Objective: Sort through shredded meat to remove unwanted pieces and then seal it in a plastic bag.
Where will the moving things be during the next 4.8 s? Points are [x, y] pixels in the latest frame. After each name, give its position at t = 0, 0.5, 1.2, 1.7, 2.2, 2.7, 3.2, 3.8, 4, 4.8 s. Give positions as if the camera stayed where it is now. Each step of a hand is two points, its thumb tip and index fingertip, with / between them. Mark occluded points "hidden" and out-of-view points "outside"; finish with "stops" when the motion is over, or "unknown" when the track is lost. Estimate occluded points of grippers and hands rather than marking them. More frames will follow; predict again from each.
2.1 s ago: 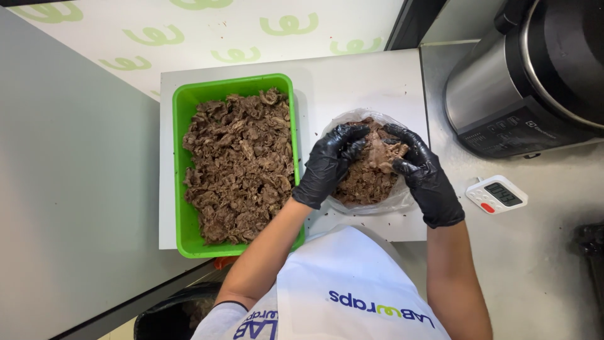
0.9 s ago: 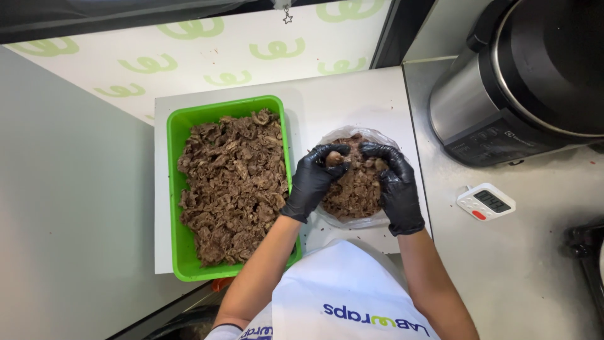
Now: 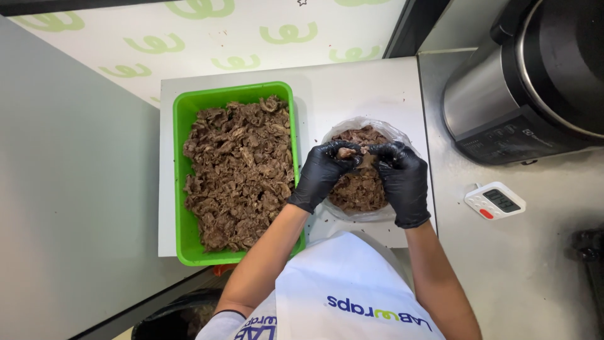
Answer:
fatty piece of meat: [349, 152] [353, 158] [353, 159] [346, 168] [352, 160] [342, 162] [351, 179] [340, 167] [344, 175] [336, 168]
left hand: [362, 163]/[360, 150] [359, 167]/[356, 146] [354, 172]/[357, 142] [357, 177]/[349, 159] [355, 162]/[354, 153] [346, 171]/[346, 157] [353, 191]/[347, 176] [348, 169]/[343, 157] [346, 176]/[344, 170] [331, 172]/[339, 152]
right hand: [373, 159]/[372, 149] [373, 151]/[366, 147] [367, 155]/[371, 150] [361, 166]/[361, 156] [363, 163]/[363, 155] [374, 163]/[360, 154] [362, 183]/[359, 168] [382, 167]/[387, 159] [370, 172]/[367, 165] [369, 179]/[367, 172]

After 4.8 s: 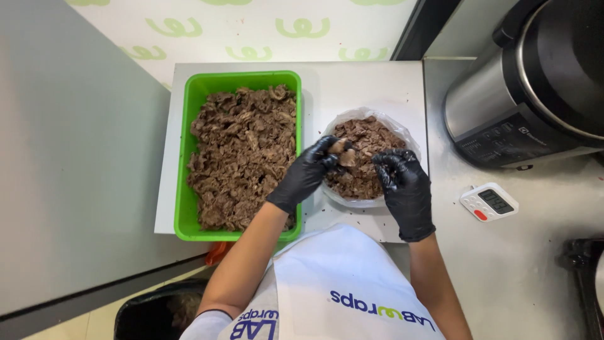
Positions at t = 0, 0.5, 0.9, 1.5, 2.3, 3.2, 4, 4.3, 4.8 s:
fatty piece of meat: [343, 152] [234, 227] outside hidden hidden hidden hidden hidden hidden
handful of shredded meat: hidden hidden hidden [245, 185] [228, 183] [376, 146] [375, 145] [372, 152] [401, 144]
left hand: [338, 156]/[347, 137] [233, 243]/[220, 234] [159, 338]/[131, 330] [247, 191]/[244, 184] [232, 180]/[224, 165] [377, 159]/[365, 127] [376, 155]/[370, 138] [375, 159]/[366, 145] [357, 144]/[356, 131]
right hand: [375, 164]/[374, 156] [376, 155]/[371, 148] [382, 162]/[378, 154] [380, 167]/[373, 162] [244, 198]/[240, 174] [383, 157]/[395, 137] [369, 152]/[380, 144] [373, 148]/[378, 143] [392, 150]/[405, 144]

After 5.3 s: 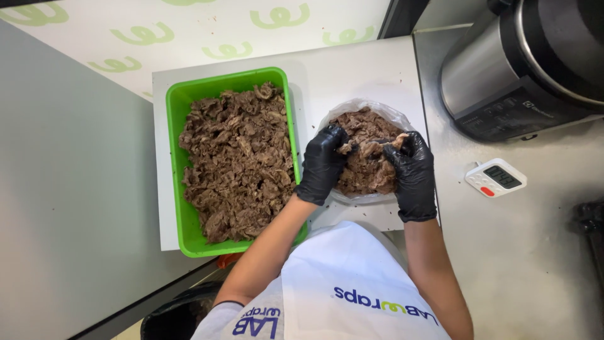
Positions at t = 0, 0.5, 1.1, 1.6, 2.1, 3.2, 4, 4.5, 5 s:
handful of shredded meat: [394, 144] [373, 142] [402, 138] [375, 148] [361, 149] [357, 158] [368, 146] [406, 160] [385, 153]
left hand: [358, 144]/[350, 140] [357, 142]/[365, 136] [350, 150]/[349, 142] [355, 161]/[357, 149] [346, 154]/[351, 142] [355, 165]/[355, 146] [370, 151]/[366, 135] [191, 256]/[186, 256] outside
right hand: [384, 146]/[394, 142] [371, 146]/[384, 132] [393, 146]/[395, 138] [365, 150]/[375, 140] [369, 152]/[370, 142] [366, 158]/[366, 152] [370, 152]/[379, 145] [424, 129]/[408, 131] [395, 144]/[390, 117]

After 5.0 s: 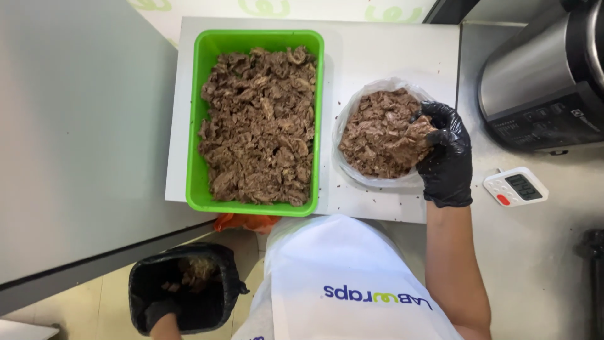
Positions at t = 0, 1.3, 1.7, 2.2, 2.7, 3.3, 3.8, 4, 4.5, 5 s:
handful of shredded meat: [413, 140] [383, 127] [374, 139] [341, 127] [345, 128] [359, 124] [372, 136] [371, 136] [355, 128] [378, 150]
left hand: [166, 334]/[168, 328] [391, 131]/[380, 114] [389, 147]/[379, 132] [356, 122]/[347, 120] [355, 130]/[352, 123] [363, 130]/[363, 118] [379, 141]/[364, 127] [385, 143]/[367, 129] [375, 133]/[355, 120] [388, 149]/[380, 136]
right hand: [427, 132]/[426, 103] [400, 138]/[405, 126] [401, 136]/[387, 121] [401, 147]/[373, 130] [402, 181]/[400, 181] [406, 196]/[409, 195] [386, 147]/[394, 134] [394, 145]/[398, 136] [403, 144]/[395, 118] [392, 149]/[395, 136]

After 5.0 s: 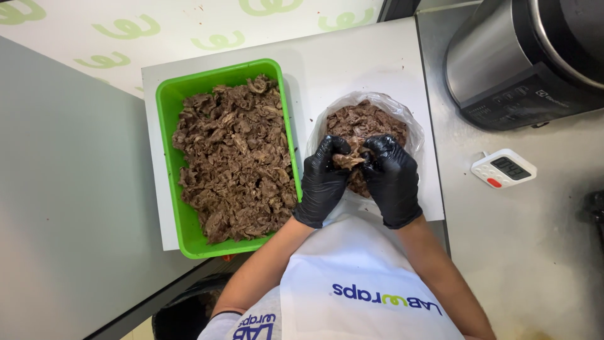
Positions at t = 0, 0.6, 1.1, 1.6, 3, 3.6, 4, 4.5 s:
handful of shredded meat: [348, 160] [335, 146] [333, 145] [333, 148] [365, 154] [361, 154] [333, 140] [343, 143]
left hand: [358, 156]/[347, 145] [352, 148]/[336, 140] [353, 141]/[341, 134] [354, 142]/[340, 134] [360, 166]/[365, 163] [352, 151]/[359, 149] [338, 149]/[330, 124] [347, 149]/[343, 127]
right hand: [363, 155]/[362, 142] [370, 150]/[368, 137] [371, 150]/[371, 138] [370, 153]/[371, 140] [374, 160]/[376, 142] [370, 162]/[380, 149] [385, 146]/[390, 143] [367, 150]/[364, 147]

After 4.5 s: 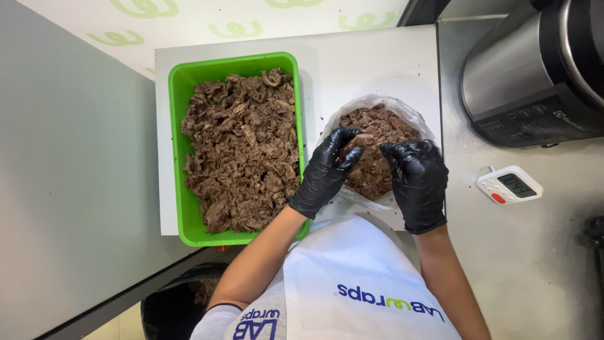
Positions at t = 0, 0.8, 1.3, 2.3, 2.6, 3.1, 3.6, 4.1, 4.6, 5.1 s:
handful of shredded meat: [361, 142] [378, 142] [382, 169] [408, 165] [380, 139] [385, 144] [374, 153] [416, 178] [399, 173] [399, 166]
left hand: [364, 148]/[362, 125] [380, 142]/[373, 111] [377, 135]/[376, 119] [358, 127]/[356, 115] [371, 141]/[372, 122] [378, 144]/[385, 131] [370, 150]/[375, 138] [355, 149]/[365, 126] [398, 156]/[407, 136] [361, 139]/[373, 130]
right hand: [384, 151]/[382, 147] [374, 158]/[380, 139] [403, 155]/[399, 147] [393, 151]/[404, 129] [380, 147]/[386, 145] [396, 145]/[395, 138] [377, 157]/[378, 146] [415, 150]/[417, 140] [410, 140]/[405, 138] [420, 143]/[411, 136]

